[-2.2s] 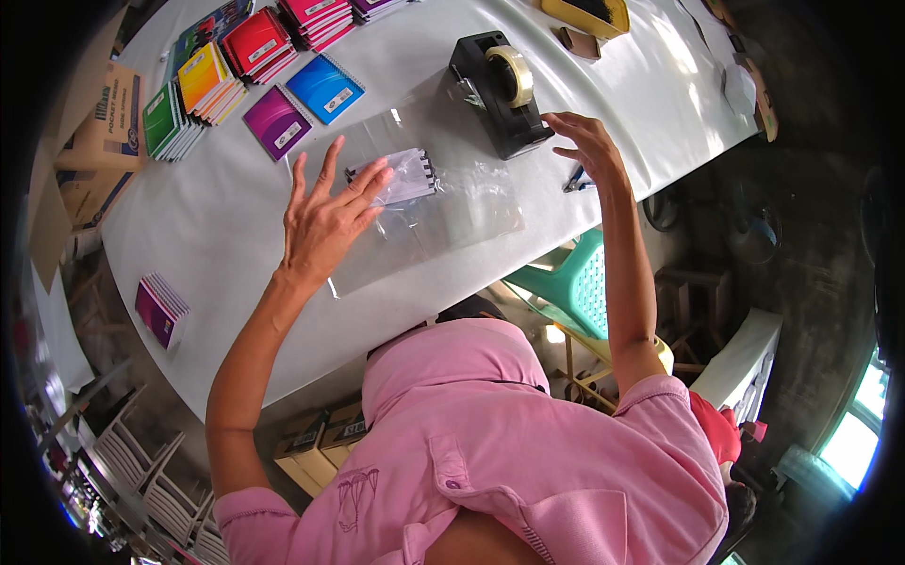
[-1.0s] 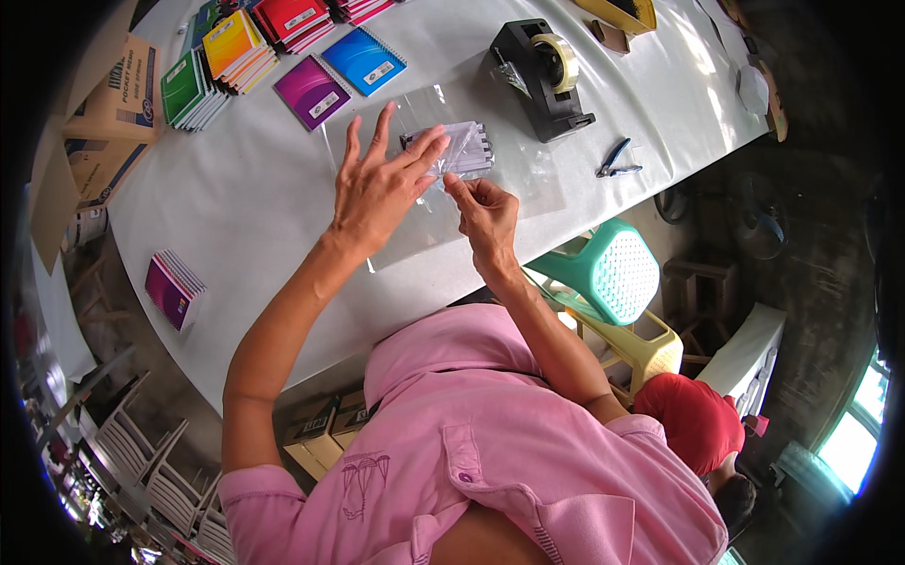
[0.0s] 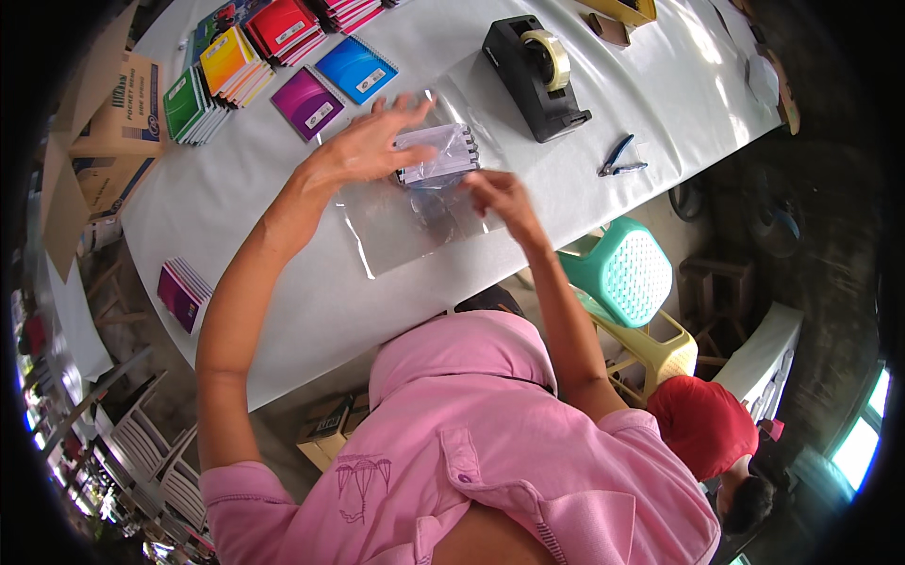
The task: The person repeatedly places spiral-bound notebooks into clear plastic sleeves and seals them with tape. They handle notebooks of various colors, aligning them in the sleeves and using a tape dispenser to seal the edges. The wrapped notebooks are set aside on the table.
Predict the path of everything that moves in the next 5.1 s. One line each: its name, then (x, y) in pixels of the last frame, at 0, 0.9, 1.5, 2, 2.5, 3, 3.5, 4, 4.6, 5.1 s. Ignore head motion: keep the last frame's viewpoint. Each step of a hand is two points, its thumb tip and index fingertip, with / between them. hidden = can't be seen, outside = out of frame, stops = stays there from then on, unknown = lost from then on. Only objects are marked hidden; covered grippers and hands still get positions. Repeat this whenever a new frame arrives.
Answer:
plastic-wrapped notebook bundle with purple cover: (436, 154) (417, 174) stops
left hand: (418, 166)/(433, 111) (400, 178)/(339, 122) (345, 214)/(322, 172) (391, 226)/(382, 188) (403, 207)/(405, 174) (373, 227)/(353, 194) (400, 217)/(400, 187) (409, 196)/(408, 168) (406, 213)/(411, 186) (406, 175)/(403, 129)
right hand: (472, 174)/(467, 189) (458, 211)/(441, 143) (472, 190)/(463, 148) (448, 219)/(433, 173) (435, 210)/(430, 175) (429, 221)/(426, 183) (440, 219)/(437, 180) (426, 211)/(432, 184) (425, 212)/(432, 181) (428, 171)/(430, 151)

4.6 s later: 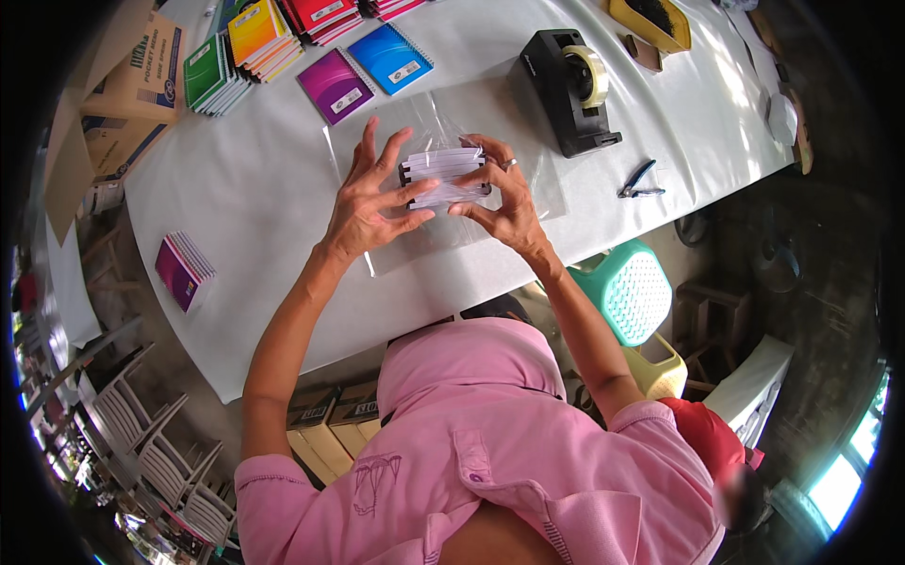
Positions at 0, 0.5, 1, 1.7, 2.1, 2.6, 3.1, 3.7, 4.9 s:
plastic-wrapped notebook bundle with purple cover: (444, 178) (445, 180) (443, 181) (442, 174) (447, 176) (444, 187) (450, 192) (449, 194) (455, 197)
left hand: (427, 214)/(438, 188) (435, 176)/(435, 127) (392, 196)/(393, 155) (427, 190)/(438, 176) (434, 164)/(439, 124) (410, 199)/(436, 165) (409, 219)/(449, 182) (407, 218)/(449, 180) (461, 203)/(461, 145)
right hand: (449, 216)/(459, 184) (456, 174)/(460, 153) (479, 196)/(475, 147) (457, 184)/(464, 159) (456, 181)/(456, 159) (465, 190)/(445, 176) (607, 119)/(606, 120) (615, 176)/(620, 178) (450, 221)/(458, 235)

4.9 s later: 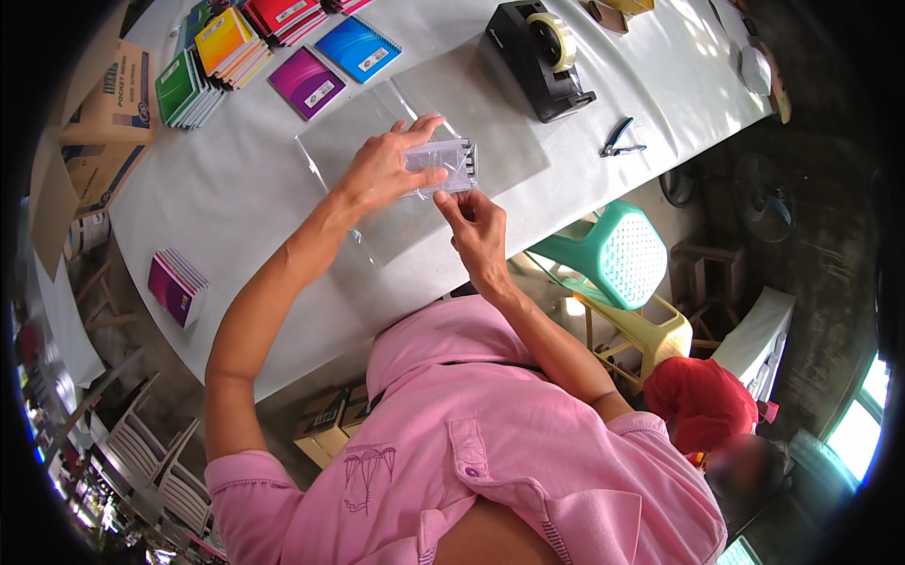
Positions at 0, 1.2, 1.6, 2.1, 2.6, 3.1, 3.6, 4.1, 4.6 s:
plastic-wrapped notebook bundle with purple cover: (438, 167) (189, 235) (177, 242) stops
stack of assorted-color spiral notebooks: hidden hidden hidden hidden hidden (302, 50) (293, 85) (260, 93) (217, 124)
clear plastic wrapping sheet: hidden (426, 128) (448, 124) (468, 121) (468, 121) (468, 121) (468, 121) hidden hidden
left hand: (445, 174)/(438, 118) (163, 290)/(162, 278) (273, 214)/(247, 186) (397, 159)/(392, 113) outside (253, 57)/(299, 42) (244, 102)/(290, 76) (225, 112)/(261, 82) (204, 116)/(231, 99)
right hand: (436, 194)/(446, 208) (205, 234)/(216, 224) (432, 117)/(417, 102) outside outside outside outside (220, 39)/(208, 38) outside

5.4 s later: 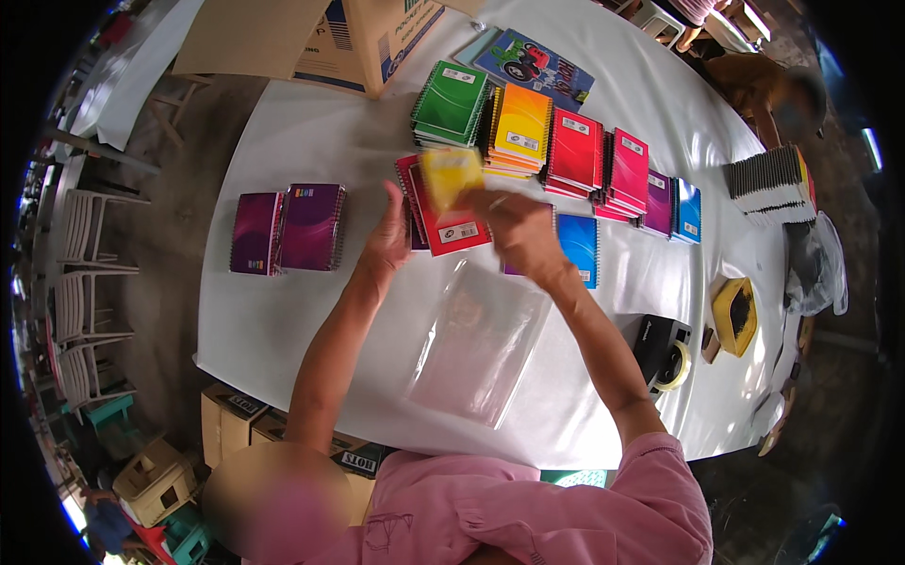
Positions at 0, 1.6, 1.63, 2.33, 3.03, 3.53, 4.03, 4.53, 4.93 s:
stack of assorted-color spiral notebooks: (445, 205) (459, 223) (459, 224) (460, 206) (490, 243) (497, 230) (510, 235) (524, 229) (556, 263)
left hand: (403, 186)/(437, 180) (423, 201)/(456, 197) (426, 203)/(455, 197) (437, 197)/(448, 183) (469, 202)/(487, 194) (479, 223)/(485, 205) (476, 211)/(495, 209) (504, 208)/(515, 203) (526, 232)/(543, 232)
right hand: (494, 205)/(473, 193) (499, 122)/(525, 108) (505, 127)/(539, 112) (545, 120)/(546, 117) (517, 252)/(535, 245) (573, 183)/(579, 161) (558, 258)/(553, 244) (630, 198)/(635, 180) (602, 234)/(588, 224)

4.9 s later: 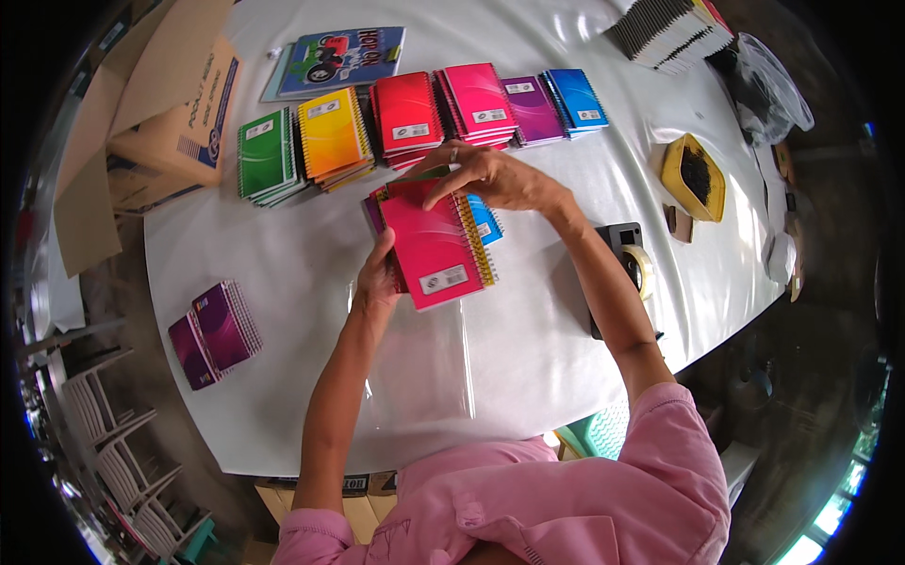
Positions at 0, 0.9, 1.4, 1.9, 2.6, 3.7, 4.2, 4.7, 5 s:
stack of assorted-color spiral notebooks: (431, 243) (453, 310) (537, 356) (546, 343) (544, 346) (609, 358) (562, 343) (616, 353) (569, 346)
clear plastic wrapping sheet: hidden hidden hidden hidden hidden (517, 362) (503, 339) (515, 331) (522, 347)
clear plastic sheet: hidden hidden hidden hidden hidden (516, 422) (510, 399) (514, 371) (478, 429)
left hand: (383, 230)/(414, 213) (395, 322)/(441, 282) (510, 384)/(502, 293) (535, 372)/(521, 295) (526, 371)/(522, 318) (525, 370)/(522, 334) (483, 362)/(478, 333) (529, 339)/(523, 314) (437, 359)/(429, 331)
right hand: (463, 186)/(433, 189) (470, 278)/(492, 200) (522, 399)/(566, 328) (531, 376)/(564, 318) (535, 379)/(567, 324) (621, 383)/(625, 340) (580, 353)/(567, 324) (639, 368)/(617, 332) (594, 355)/(563, 326)

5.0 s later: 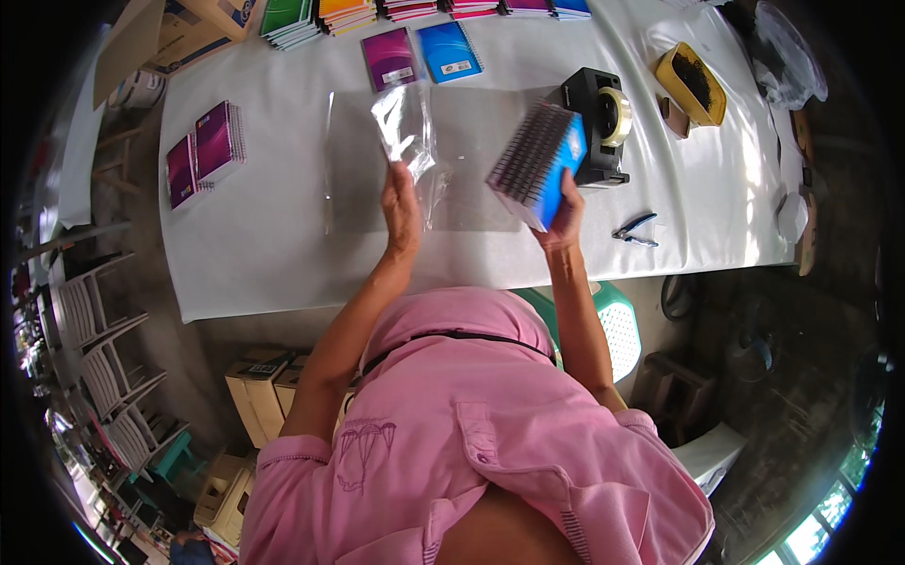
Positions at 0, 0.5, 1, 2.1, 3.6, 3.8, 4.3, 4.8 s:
stack of assorted-color spiral notebooks: (539, 165) (488, 161) (428, 141) (423, 156) stops
clear plastic wrapping sheet: (488, 158) (488, 158) (488, 158) (488, 158) (450, 162) (451, 161) (434, 160) (432, 158)
clear plastic sheet: (406, 145) (354, 171) stops
left hand: (401, 167)/(401, 152) (329, 172)/(310, 155) (381, 148)/(368, 131) (393, 162)/(389, 156) (427, 149)/(386, 127) (427, 154)/(386, 128) (423, 159)/(386, 131) (409, 145)/(384, 130)
right hand: (565, 170)/(535, 149) (499, 154)/(487, 149) (425, 143)/(441, 134) (489, 167)/(518, 157) (431, 180)/(447, 161) (421, 182)/(453, 157) (535, 175)/(543, 173) (445, 186)/(453, 164)

